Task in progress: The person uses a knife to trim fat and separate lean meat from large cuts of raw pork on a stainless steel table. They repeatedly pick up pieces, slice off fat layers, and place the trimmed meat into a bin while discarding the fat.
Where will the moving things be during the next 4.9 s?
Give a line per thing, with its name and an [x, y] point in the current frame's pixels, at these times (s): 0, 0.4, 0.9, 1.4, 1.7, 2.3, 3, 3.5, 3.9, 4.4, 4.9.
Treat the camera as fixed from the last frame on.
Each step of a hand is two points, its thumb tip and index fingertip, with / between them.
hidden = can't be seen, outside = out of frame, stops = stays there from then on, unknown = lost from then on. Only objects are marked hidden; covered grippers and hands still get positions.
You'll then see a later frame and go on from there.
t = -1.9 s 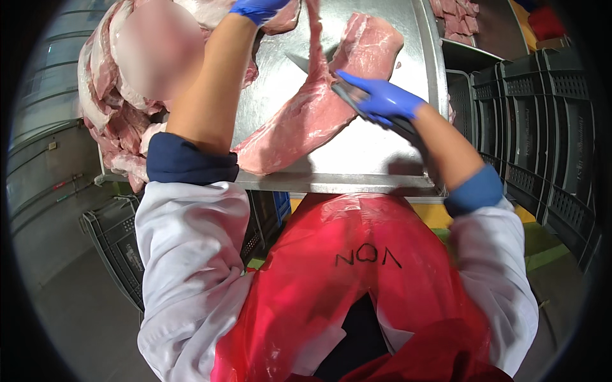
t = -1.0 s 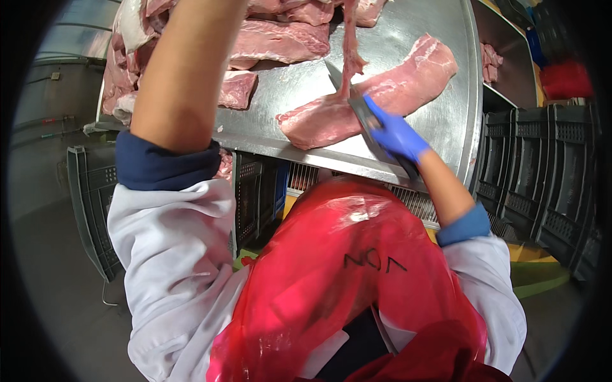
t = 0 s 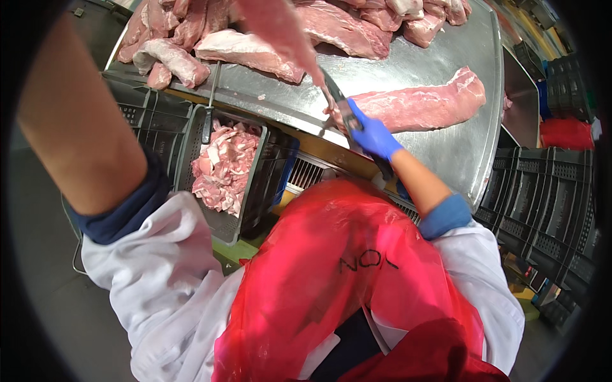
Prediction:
black-handled knife: [348, 117] [351, 130] [456, 116] [494, 68] [537, 121] [491, 189] [474, 159] [444, 181] [431, 168] [451, 152] [473, 109]
long pork loin: [409, 108] [409, 108] [408, 103] [417, 105] [412, 113] [410, 116] [414, 104] [418, 112] [418, 112] [418, 112] [433, 94]
ragged pink meat strip: [277, 27] [105, 212] hidden hidden hidden hidden hidden hidden hidden hidden hidden
short fatty pork strip: hidden hidden hidden hidden hidden hidden hidden [466, 132] [481, 129] [436, 37] hidden
right hand: [355, 132]/[352, 107] [364, 152]/[359, 116] [450, 121]/[465, 109] [497, 28]/[481, 6] [536, 118]/[540, 101] [485, 195]/[497, 185] [469, 170]/[476, 153] [444, 181]/[454, 161] [430, 169]/[445, 148] [444, 155]/[460, 140] [465, 111]/[478, 93]

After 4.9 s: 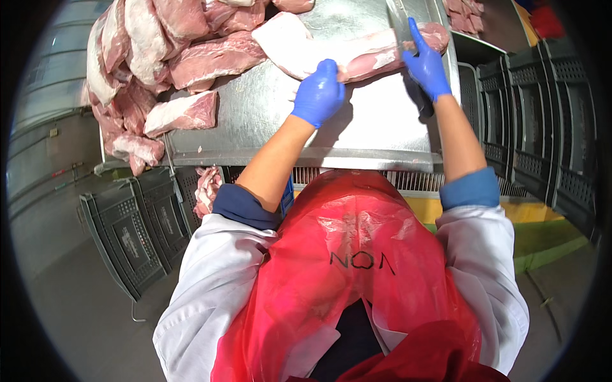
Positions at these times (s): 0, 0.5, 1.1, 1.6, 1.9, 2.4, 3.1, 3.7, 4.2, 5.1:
black-handled knife: [408, 48] [345, 42] [313, 75] [283, 104] [258, 107] [264, 129] [418, 17] [422, 36] [413, 88] [404, 82]
long pork loin: [349, 57] [334, 64] [334, 64] [334, 64] [334, 64] [334, 64] [333, 69] [327, 67] [330, 69] [330, 63]
wide pork fat strip: hidden [337, 80] [333, 50] [308, 54] [261, 66] [121, 229] hidden hidden hidden hidden
left hand: [339, 82]/[334, 72] [382, 51]/[374, 43] [384, 48]/[374, 33] [394, 70]/[382, 54] [367, 54]/outside [84, 257]/[84, 248] [379, 78]/[376, 70] [378, 67]/[373, 62] [393, 64]/[388, 64] [178, 219]/[173, 220]
right hand: [400, 55]/[404, 24] [362, 109]/[364, 97] [311, 90]/[311, 85] [273, 103]/[287, 75] [249, 119]/[266, 89] [274, 147]/[261, 111] [415, 22]/outside [420, 42]/[425, 12] [412, 104]/[412, 75] [408, 111]/[414, 76]

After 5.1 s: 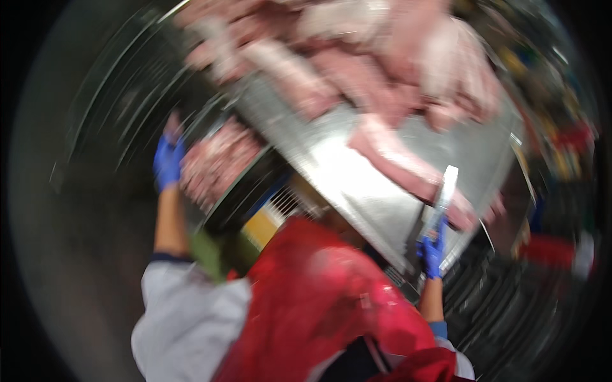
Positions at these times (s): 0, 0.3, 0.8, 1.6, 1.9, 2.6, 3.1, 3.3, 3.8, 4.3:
black-handled knife: [436, 222] [434, 238] [464, 217] [437, 241] [432, 240] [455, 234] [447, 211] [437, 231] [437, 215] [434, 210]
long pork loin: [409, 170] [409, 170] [405, 182] [400, 192] [397, 193] [403, 190] [394, 184] [394, 184] [386, 181] [386, 181]
left hand: [191, 150]/[185, 146] [276, 156]/[274, 138] [381, 182]/[385, 158] [432, 192]/[434, 190] [432, 190]/[433, 188] [452, 199]/[447, 189] [448, 190]/[445, 189] [451, 189]/[446, 187] [457, 183]/[454, 184] [463, 174]/[461, 177]
right hand: [424, 239]/[443, 223] [425, 243]/[449, 233] [460, 219]/[478, 213] [435, 242]/[451, 232] [430, 242]/[448, 232] [449, 235]/[465, 232] [443, 216]/[457, 202] [436, 232]/[450, 214] [435, 220]/[446, 203] [428, 218]/[443, 200]

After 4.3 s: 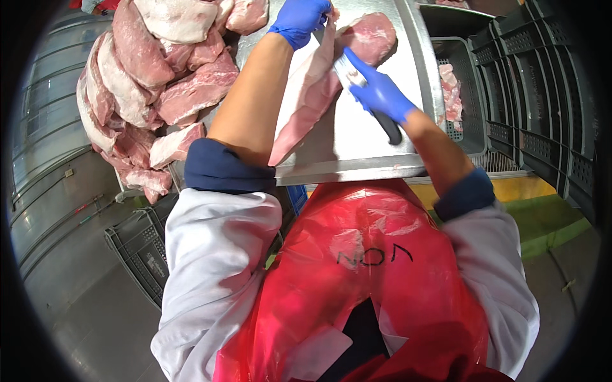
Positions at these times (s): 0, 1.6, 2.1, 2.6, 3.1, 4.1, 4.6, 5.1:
black-handled knife: [353, 77] [304, 119] [301, 150] [278, 142] [261, 151] [215, 175] [345, 165] [366, 78]
long thin pork fat strip: [323, 48] [242, 100] [193, 150] [162, 195] [143, 232] [130, 282] [168, 343] [489, 312]
left hand: [328, 8]/[333, 13] [174, 21]/[173, 19] [96, 73]/[93, 72] [53, 146]/[55, 157] [74, 222]/[79, 227] [114, 289]/[117, 283] [129, 336]/[126, 311] unknown
right hand: [356, 91]/[350, 54] [309, 129]/[296, 101] [309, 160]/[294, 133] [278, 144]/[265, 120] [268, 158]/[252, 133] [221, 184]/[208, 161] [352, 185]/[345, 145] [363, 93]/[373, 57]

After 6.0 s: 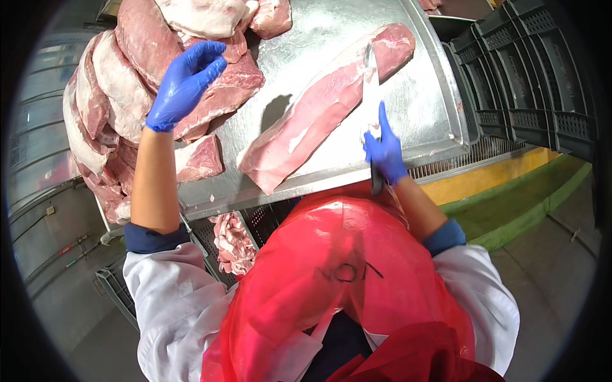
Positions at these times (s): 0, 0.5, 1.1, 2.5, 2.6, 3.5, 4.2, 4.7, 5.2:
black-handled knife: [372, 124] [426, 154] [371, 145] [336, 130] [357, 128] [331, 131] [359, 100] [410, 71] [442, 127]
left hand: [222, 62]/[224, 50] [374, 93]/[366, 79] [345, 56]/[342, 56] [218, 279]/[212, 281] [215, 277]/[208, 278] [298, 154]/[293, 153] [198, 240]/[197, 239] [209, 203]/[197, 196] [346, 78]/[337, 66]
right hand: [369, 137]/[383, 104] [421, 168]/[438, 138] [370, 163]/[377, 128] [354, 129]/[324, 117] [368, 129]/[339, 118] [341, 140]/[322, 110] [364, 112]/[357, 79] [407, 72]/[407, 49] [439, 140]/[450, 103]

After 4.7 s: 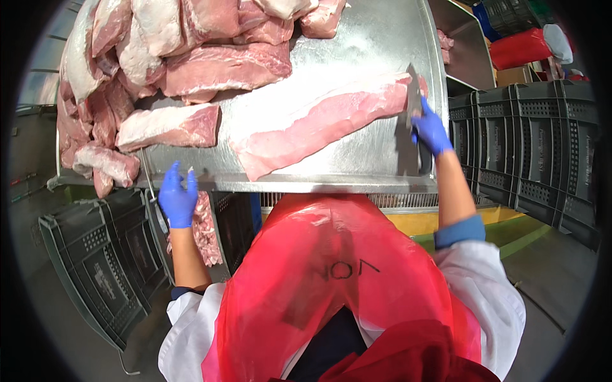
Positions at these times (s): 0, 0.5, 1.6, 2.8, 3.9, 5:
black-handled knife: [416, 115] [432, 167] [400, 130] [370, 105] [353, 107] [302, 127]
thin pink membrane strip: hidden hidden [388, 71] [371, 61] [351, 87] [284, 83]
left hand: [190, 173]/[179, 162] [371, 101]/[366, 88] [386, 69]/[381, 71] [376, 36]/[375, 39] [352, 70]/[358, 67] [294, 18]/[299, 18]
right hand: [415, 115]/[421, 96] [428, 176]/[443, 151] [402, 139]/[402, 111] [370, 112]/[372, 89] [353, 94]/[353, 76] [310, 141]/[306, 110]

